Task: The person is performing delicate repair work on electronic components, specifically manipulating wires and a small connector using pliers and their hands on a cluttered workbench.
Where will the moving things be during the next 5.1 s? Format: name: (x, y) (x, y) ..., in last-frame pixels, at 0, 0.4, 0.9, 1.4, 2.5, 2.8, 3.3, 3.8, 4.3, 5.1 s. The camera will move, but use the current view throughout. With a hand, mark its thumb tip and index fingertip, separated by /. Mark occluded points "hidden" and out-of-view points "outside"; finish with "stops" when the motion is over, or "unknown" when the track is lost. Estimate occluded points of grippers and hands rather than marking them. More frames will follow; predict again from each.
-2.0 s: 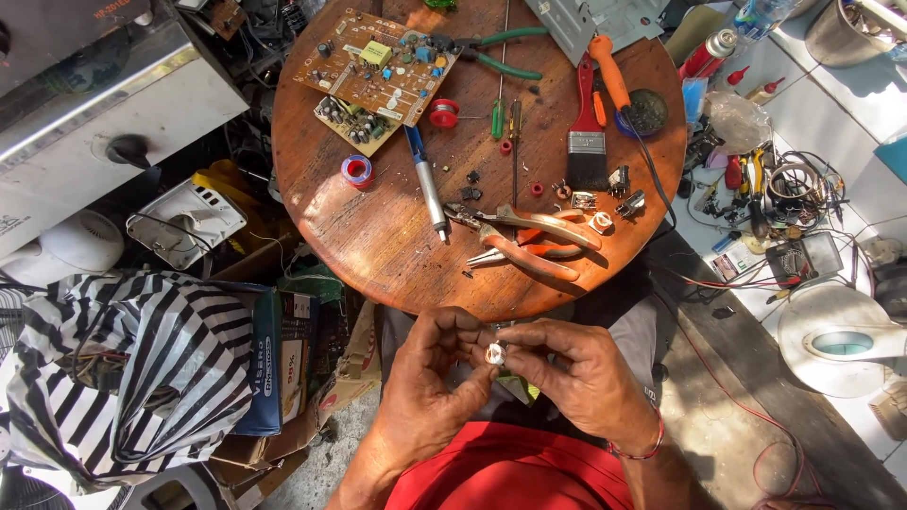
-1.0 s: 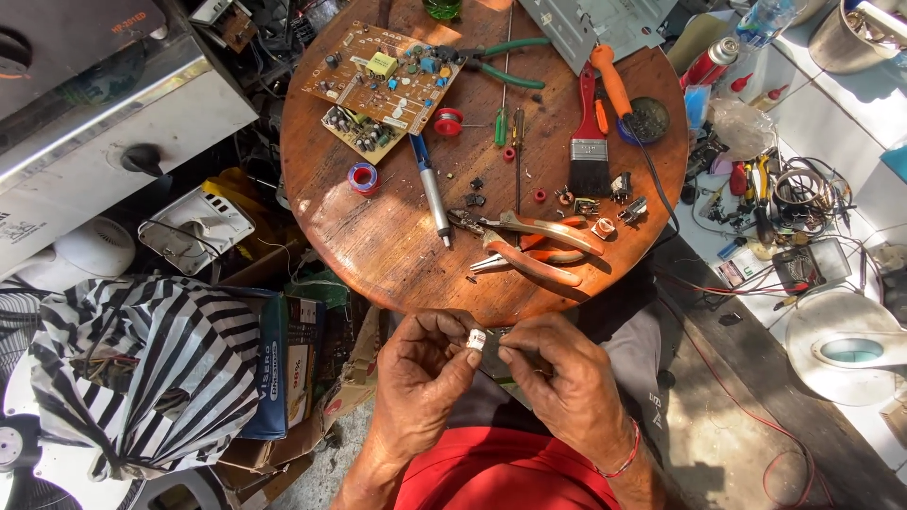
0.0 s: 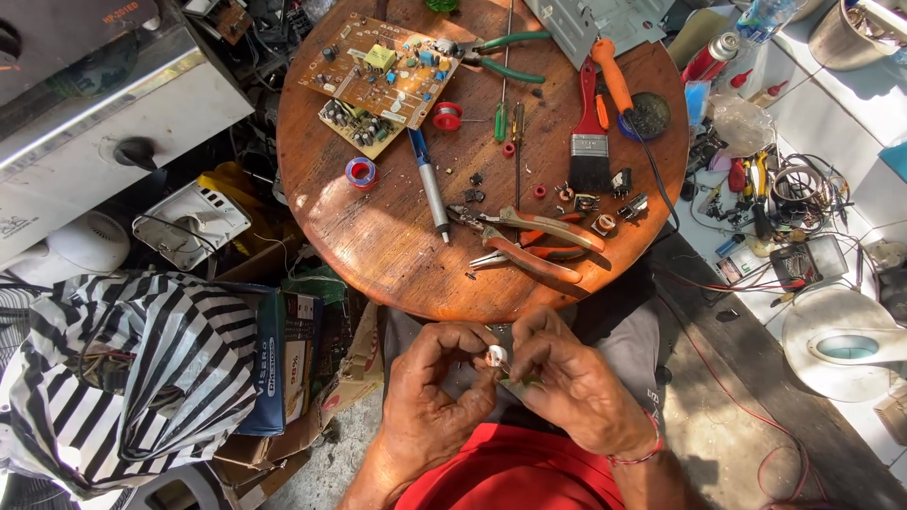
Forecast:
small white copper-wound coil: (496, 356) (467, 328) (472, 336) (484, 288) (484, 215) (521, 232) (519, 244) (523, 249) (512, 242) (466, 240)
thin copper wire: (501, 349) (504, 352) (490, 340) hidden (538, 255) hidden hidden hidden hidden (517, 288)
left hand: (488, 374)/(478, 350) (470, 351)/(451, 333) (474, 359)/(458, 343) (487, 303)/(470, 281) (476, 237)/(465, 217) (501, 246)/(495, 229) (508, 260)/(498, 222) (517, 272)/(515, 229) (507, 272)/(501, 228) (474, 265)/(460, 235)
right hand: (537, 388)/(529, 388) (552, 387)/(550, 381) (498, 358)/(499, 342) (499, 286)/(493, 292) (601, 314)/(597, 313) (545, 265)/(553, 239) (546, 259)/(549, 245) (538, 276)/(537, 257) (536, 261)/(536, 245) (552, 346)/(552, 346)

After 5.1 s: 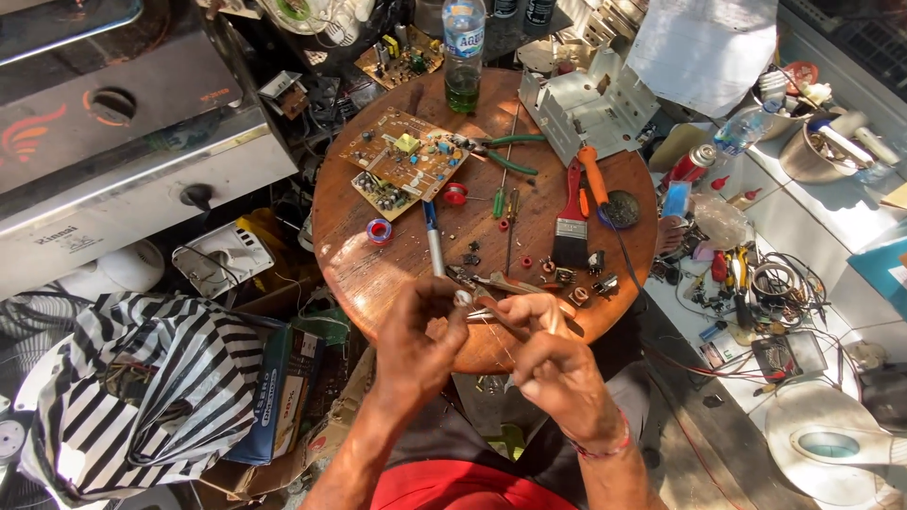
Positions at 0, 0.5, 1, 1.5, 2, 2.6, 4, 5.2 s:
small white copper-wound coil: (462, 297) (472, 292) (489, 323) (498, 336) (484, 314) (494, 322) (496, 329) (481, 317)
thin copper wire: (499, 340) (508, 328) (504, 338) (500, 349) (495, 359) hidden hidden (495, 325)
left hand: (467, 319)/(457, 293) (462, 299)/(460, 281) (482, 336)/(485, 320) (493, 352)/(488, 316) (482, 330)/(477, 306) (493, 340)/(486, 317) (496, 354)/(486, 315) (481, 335)/(470, 317)
right hand: (522, 389)/(522, 389) (527, 361)/(534, 323) (500, 344)/(503, 330) (504, 355)/(500, 326) (520, 417)/(521, 412) (494, 348)/(496, 330) (508, 358)/(503, 354) (501, 343)/(498, 329)

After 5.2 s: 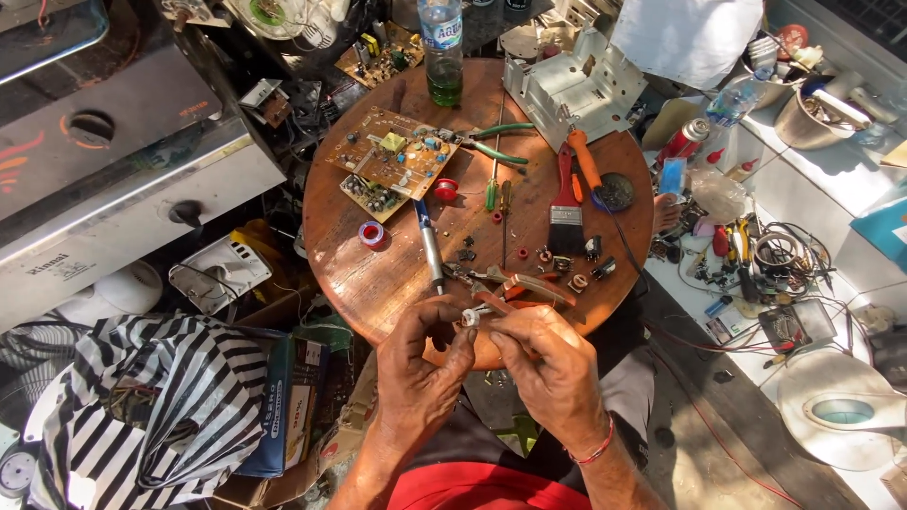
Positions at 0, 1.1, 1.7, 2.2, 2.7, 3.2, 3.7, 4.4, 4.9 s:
small white copper-wound coil: (471, 317) (473, 334) (492, 347) (493, 346) (494, 349) (426, 306) (425, 310) (395, 332) (444, 352)
thin copper wire: (485, 324) (512, 325) hidden hidden hidden (559, 346) hidden hidden hidden
left hand: (472, 335)/(459, 317) (479, 346)/(480, 327) (489, 370)/(492, 348) (494, 366)/(488, 337) (491, 363)/(484, 345) (427, 327)/(420, 307) (424, 327)/(420, 310) (389, 338)/(387, 324) (442, 370)/(442, 339)
right hand: (492, 343)/(489, 328) (554, 347)/(598, 291) (502, 350)/(502, 346) (522, 351)/(514, 356) (522, 348)/(521, 336) (629, 354)/(632, 339) (903, 401)/outside outside (517, 387)/(514, 371)

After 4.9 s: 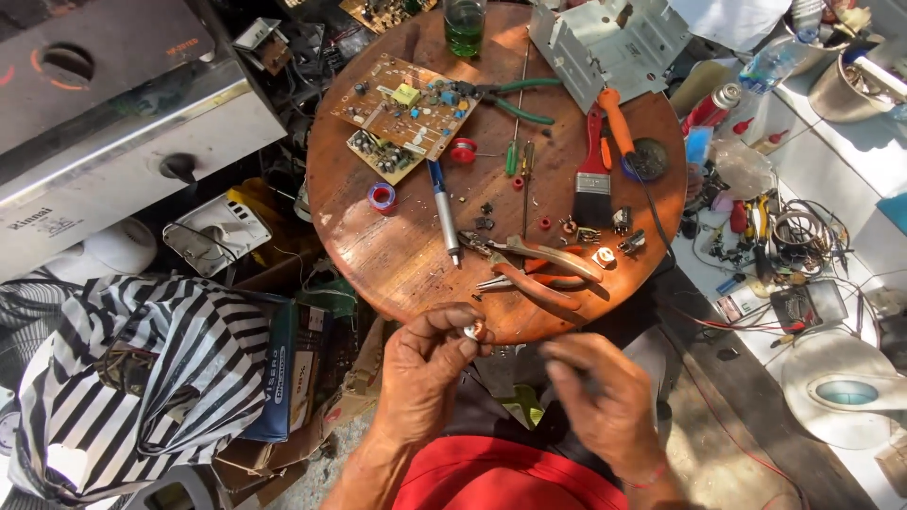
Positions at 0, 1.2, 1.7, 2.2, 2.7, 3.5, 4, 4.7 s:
small white copper-wound coil: (473, 330) (480, 340) (469, 336) (470, 339) (471, 342) (482, 345) (480, 344) (495, 354)
left hand: (471, 350)/(471, 316) (484, 360)/(477, 333) (463, 342)/(470, 334) (458, 339)/(466, 347) (462, 342)/(470, 354) (476, 356)/(480, 339) (475, 358)/(477, 345) (482, 368)/(486, 352)
right hand: (550, 369)/(546, 351) (498, 337)/(495, 324) (483, 347)/(473, 324) (487, 348)/(479, 329) (485, 347)/(485, 329) (495, 355)/(487, 335) (490, 360)/(485, 346) (507, 374)/(502, 361)

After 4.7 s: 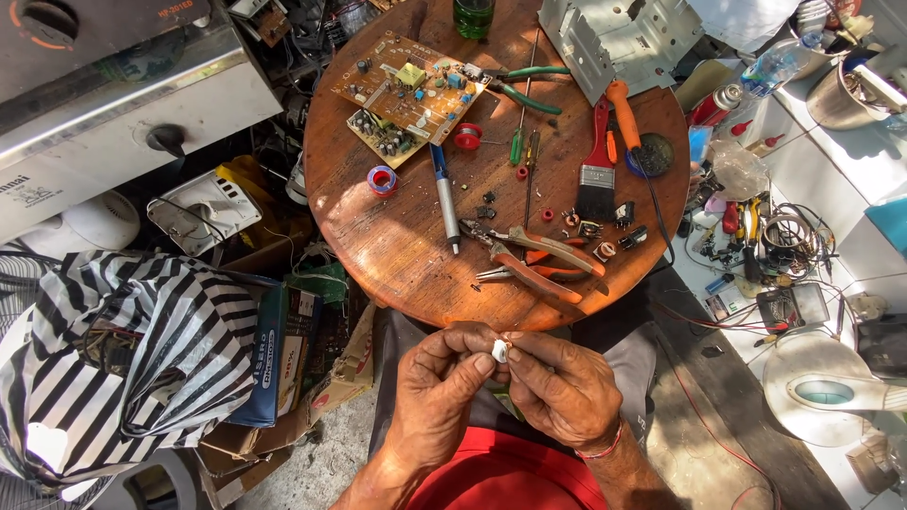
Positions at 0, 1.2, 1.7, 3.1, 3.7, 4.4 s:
small white copper-wound coil: (500, 350) (517, 372) hidden (516, 352) (499, 338) (491, 322)
left hand: (487, 364)/(492, 348) (500, 379)/(499, 351) (513, 366)/(508, 351) (512, 371)/(513, 337) (502, 361)/(499, 351) (487, 335)/(493, 313)
right hand: (511, 371)/(508, 358) (513, 387)/(523, 373) (511, 378)/(520, 340) (538, 376)/(559, 370) (510, 364)/(513, 341) (521, 365)/(529, 356)

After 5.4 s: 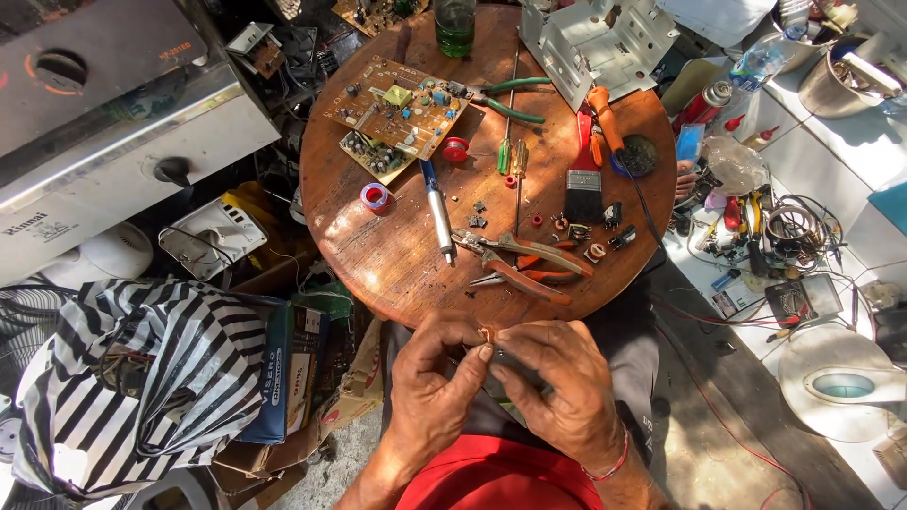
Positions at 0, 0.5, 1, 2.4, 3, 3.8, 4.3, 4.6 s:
small white copper-wound coil: (485, 336) (464, 291) (498, 279) hidden (500, 244) (504, 259) (504, 249) (490, 236)
left hand: (490, 354)/(486, 349) (465, 305)/(467, 276) (491, 291)/(495, 267) (513, 247)/(516, 234) (491, 243)/(490, 230) (506, 269)/(489, 227) (505, 259)/(505, 229) (495, 250)/(487, 232)
right hand: (492, 372)/(499, 342) (510, 405)/(511, 401) (508, 315)/(500, 305) (518, 243)/(525, 247) (513, 270)/(516, 261) (510, 273)/(507, 262) (533, 266)/(516, 281) (541, 282)/(520, 296)

